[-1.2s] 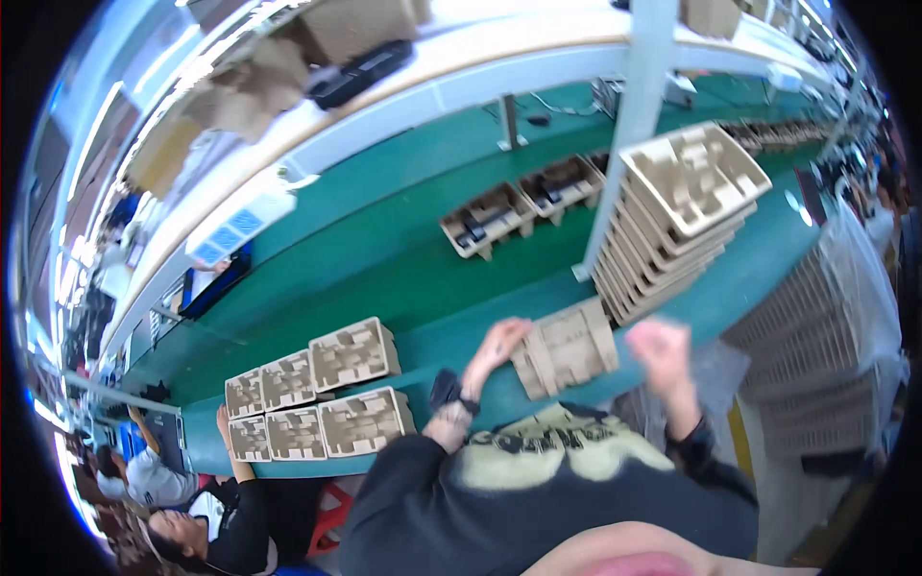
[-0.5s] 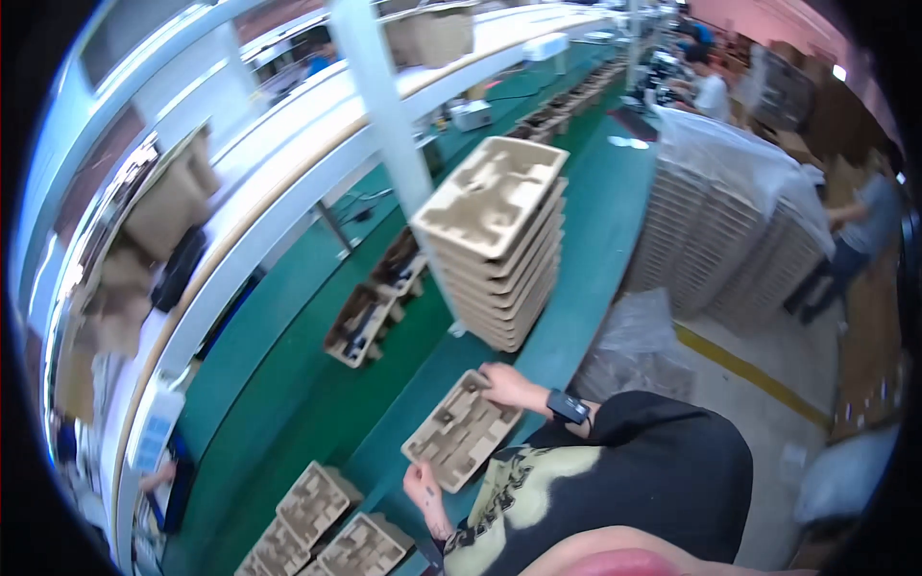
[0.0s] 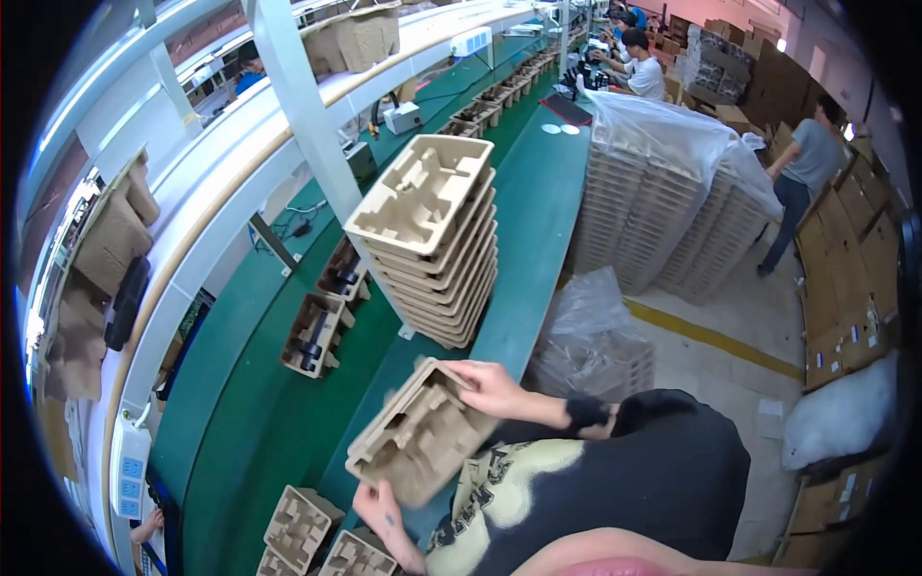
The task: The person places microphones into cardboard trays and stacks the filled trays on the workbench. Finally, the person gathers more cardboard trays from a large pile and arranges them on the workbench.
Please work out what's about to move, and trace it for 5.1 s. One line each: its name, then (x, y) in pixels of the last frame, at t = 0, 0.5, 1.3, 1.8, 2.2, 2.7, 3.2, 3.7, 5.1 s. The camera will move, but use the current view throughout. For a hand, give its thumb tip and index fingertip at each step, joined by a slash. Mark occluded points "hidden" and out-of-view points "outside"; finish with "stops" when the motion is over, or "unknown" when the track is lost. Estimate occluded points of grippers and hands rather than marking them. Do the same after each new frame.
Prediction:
molded cardboard tray: (408, 419) (431, 402) (378, 472) (399, 493) (398, 510) (377, 516) stops
molded cardboard tray: (424, 436) (416, 418) (428, 435) (450, 388) (426, 408) (326, 471) stops
molded cardboard tray: (421, 192) (421, 192) (421, 192) (421, 192) (421, 192) (421, 192) (409, 191) (436, 374) (451, 428)
molded cardboard tray: hidden hidden hidden hidden hidden hidden (419, 239) (419, 239) (424, 205)
left hand: (383, 481)/(382, 479) (416, 432)/(417, 430) (386, 477)/(376, 467) (430, 482)/(421, 484) (430, 469)/(406, 469) (401, 489)/(392, 483) (380, 240)/(385, 261) (368, 442)/(373, 445) (425, 259)/(423, 280)
right hand: (456, 393)/(434, 364) (435, 465)/(408, 439) (479, 456)/(408, 439) (521, 384)/(489, 346) (452, 365)/(441, 351) (357, 421)/(344, 399) (466, 136)/(461, 134) (546, 328)/(533, 282) (489, 147)/(479, 150)

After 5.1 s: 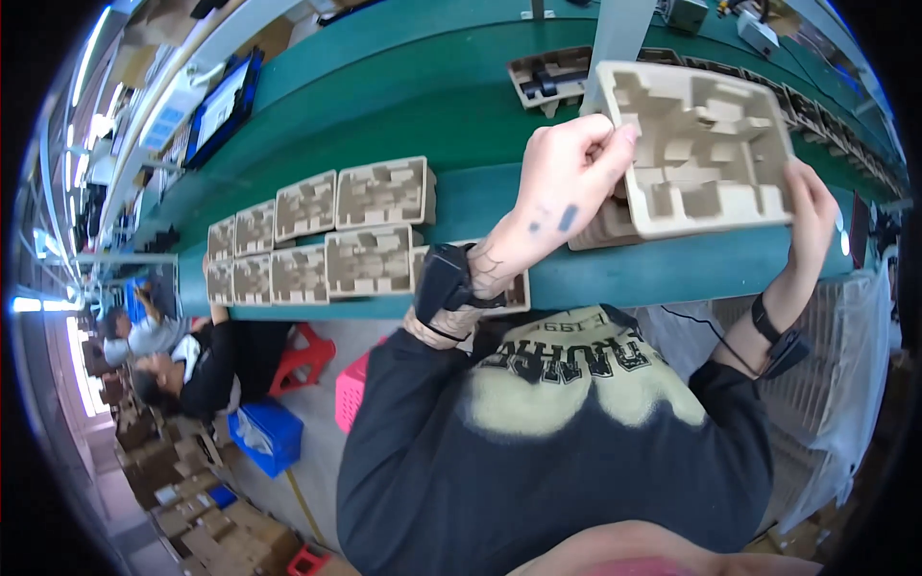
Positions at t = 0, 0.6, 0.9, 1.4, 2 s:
molded cardboard tray: (697, 148) (427, 191) (503, 195) stops
molded cardboard tray: hidden (677, 171) (677, 171) (711, 157) (764, 184)
left hand: (630, 189)/(605, 200) (367, 225)/(350, 208) (460, 204)/(453, 183) (645, 158)/(614, 192) (678, 161)/(648, 186)
right hand: (804, 187)/(794, 173) (730, 223)/(735, 188) (745, 195)/(743, 175) (797, 181)/(794, 159) (837, 242)/(840, 214)

